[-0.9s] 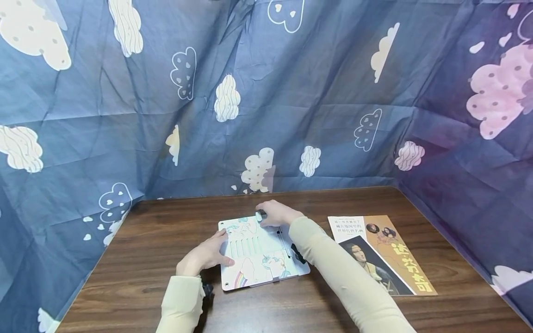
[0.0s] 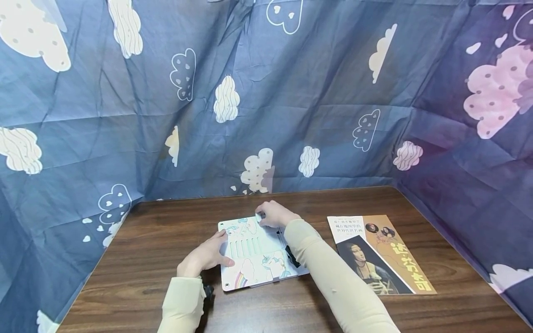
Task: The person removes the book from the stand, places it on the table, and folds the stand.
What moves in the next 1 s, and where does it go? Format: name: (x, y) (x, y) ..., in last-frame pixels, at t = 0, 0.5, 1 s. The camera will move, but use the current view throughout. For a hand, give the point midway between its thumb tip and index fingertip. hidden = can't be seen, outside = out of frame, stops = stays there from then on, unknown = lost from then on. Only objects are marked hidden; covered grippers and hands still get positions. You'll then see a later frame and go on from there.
right hand: (266, 218) (265, 218) (278, 257)

